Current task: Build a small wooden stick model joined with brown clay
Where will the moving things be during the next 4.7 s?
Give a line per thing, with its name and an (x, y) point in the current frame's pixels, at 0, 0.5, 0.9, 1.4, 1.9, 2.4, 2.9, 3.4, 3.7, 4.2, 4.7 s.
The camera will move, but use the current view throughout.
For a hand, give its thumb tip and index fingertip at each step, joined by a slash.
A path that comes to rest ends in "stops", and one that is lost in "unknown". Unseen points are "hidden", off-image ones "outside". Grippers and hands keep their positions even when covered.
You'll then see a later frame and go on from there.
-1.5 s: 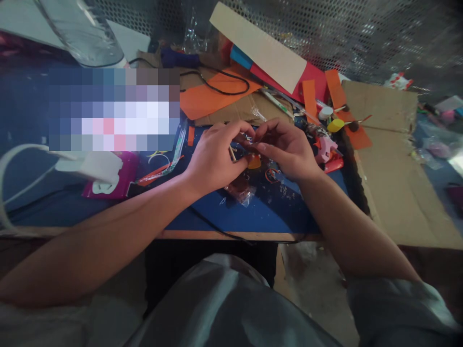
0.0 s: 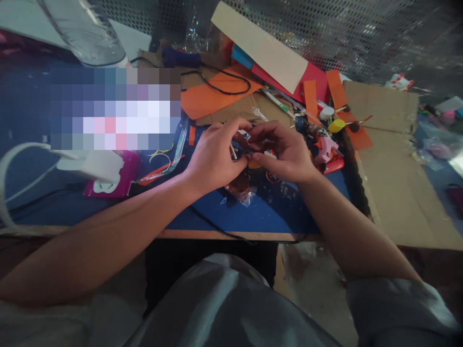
small wooden stick frame model: (239, 149) (239, 149) (239, 149) (240, 147) (238, 144) (238, 141) (238, 139) (242, 145) (245, 145) (248, 141) (243, 136)
left hand: (242, 155)/(251, 132) (241, 155)/(251, 132) (243, 155)/(251, 132) (240, 163)/(246, 120) (234, 160)/(236, 109) (225, 156)/(231, 114) (230, 154)/(231, 120) (247, 166)/(237, 116) (245, 163)/(237, 113) (245, 153)/(234, 131) (238, 148)/(234, 108)
right hand: (248, 158)/(249, 137) (248, 158)/(248, 136) (251, 157)/(250, 136) (250, 163)/(245, 132) (256, 159)/(245, 132) (257, 152)/(250, 128) (253, 148)/(251, 133) (252, 152)/(242, 144) (251, 157)/(244, 151) (245, 150)/(245, 145) (242, 143)/(246, 140)

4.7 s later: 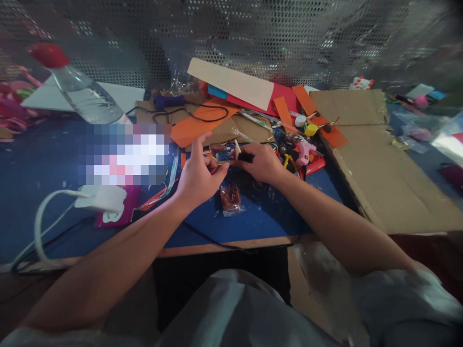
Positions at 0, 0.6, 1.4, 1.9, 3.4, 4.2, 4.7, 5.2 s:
left hand: (223, 166)/(213, 135) (224, 171)/(218, 136) (210, 162)/(211, 139) (215, 165)/(219, 146) (217, 162)/(221, 156) (225, 165)/(221, 143) (221, 164)/(224, 154) (222, 163)/(223, 156)
right hand: (226, 162)/(231, 158) (227, 163)/(231, 157) (229, 164)/(225, 138) (227, 171)/(212, 149) (229, 170)/(209, 147) (233, 178)/(235, 179) (232, 226)/(225, 198) (230, 216)/(227, 203)

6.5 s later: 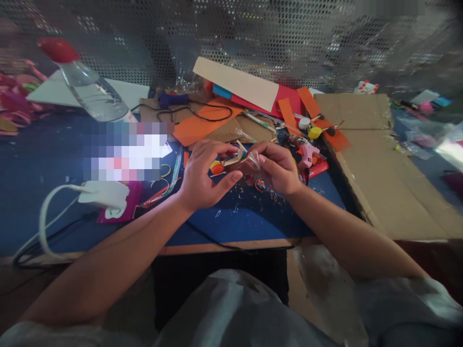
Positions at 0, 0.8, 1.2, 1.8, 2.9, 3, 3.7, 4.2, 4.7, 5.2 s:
brown clay in clear plastic wrapper: (250, 164) (236, 155) (235, 155) (237, 158) (236, 162) (236, 162) (235, 153) (231, 157) (234, 155) (236, 162)
left hand: (244, 173)/(239, 154) (233, 160)/(229, 152) (232, 157)/(227, 150) (230, 156)/(232, 153) (238, 162)/(237, 157) (239, 163)/(239, 158) (238, 165)/(221, 156) (249, 178)/(221, 162) (231, 166)/(217, 157) (250, 187)/(231, 165)
right hand: (256, 158)/(251, 160) (248, 166)/(253, 162) (257, 161)/(248, 160) (244, 165)/(239, 161) (242, 170)/(237, 155) (239, 172)/(236, 158) (242, 165)/(243, 154) (240, 172)/(236, 163) (243, 167)/(247, 164) (241, 174)/(246, 179)

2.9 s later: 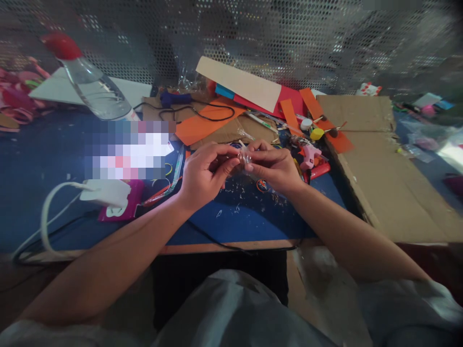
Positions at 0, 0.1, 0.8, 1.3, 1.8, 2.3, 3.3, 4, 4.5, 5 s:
left hand: (240, 162)/(240, 156) (242, 163)/(242, 158) (241, 165)/(224, 155) (252, 178)/(223, 161) (234, 166)/(220, 156) (253, 187)/(233, 165) (234, 177)/(233, 181) (237, 173)/(235, 180) (235, 172)/(232, 154) (245, 173)/(246, 154)
right hand: (244, 170)/(240, 154) (242, 172)/(239, 158) (245, 165)/(246, 154) (242, 172)/(239, 163) (246, 167)/(250, 164) (244, 174)/(248, 179) (243, 181)/(247, 185) (245, 174)/(256, 175) (246, 168)/(242, 158) (242, 170)/(240, 163)

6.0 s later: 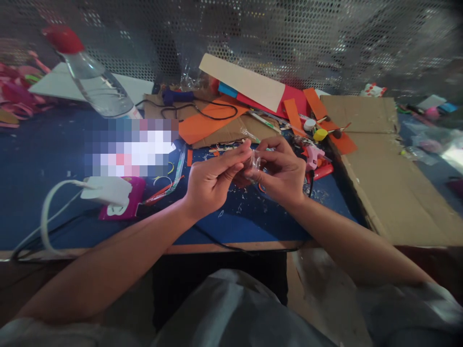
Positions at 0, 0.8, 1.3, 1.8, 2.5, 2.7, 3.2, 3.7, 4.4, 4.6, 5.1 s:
brown clay in clear plastic wrapper: (247, 168) (245, 158) (245, 165) (244, 158) (239, 154) (240, 155) (237, 150) (236, 151) (238, 161) (241, 158) (237, 154)
left hand: (245, 167)/(259, 153) (235, 148)/(231, 151) (244, 161)/(246, 158) (234, 149)/(235, 149) (224, 146)/(228, 144) (223, 147)/(228, 145) (222, 145)/(224, 143) (221, 146)/(226, 143) (228, 153)/(233, 151) (227, 152)/(232, 149) (222, 147)/(225, 144)
right hand: (241, 172)/(245, 159) (254, 163)/(257, 154) (242, 175)/(244, 159) (254, 155)/(253, 156) (254, 159)/(254, 144) (253, 161)/(253, 147) (285, 131)/(276, 125) (285, 132)/(282, 132) (247, 170)/(244, 157) (257, 157)/(255, 156) (284, 134)/(285, 152)

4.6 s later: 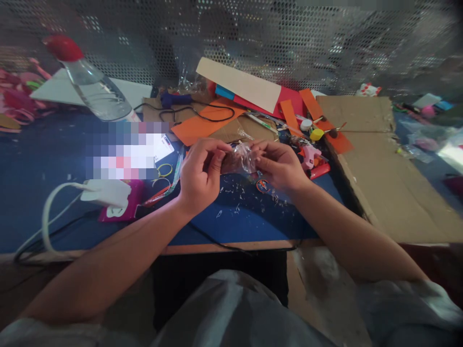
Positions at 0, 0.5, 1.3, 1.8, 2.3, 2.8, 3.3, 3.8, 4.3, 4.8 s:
left hand: (223, 153)/(228, 151) (219, 149)/(222, 146) (222, 150)/(225, 148) (229, 160)/(234, 156) (223, 149)/(222, 146) (233, 157)/(228, 145) (232, 157)/(231, 150) (237, 164)/(238, 158) (225, 153)/(227, 148) (226, 155)/(228, 151)
right hand: (253, 158)/(252, 156) (279, 135)/(281, 152) (249, 157)/(245, 156) (236, 173)/(238, 164) (270, 134)/(270, 127) (259, 148)/(262, 144) (244, 170)/(243, 153) (240, 170)/(242, 164) (277, 128)/(273, 135) (255, 146)/(249, 139)

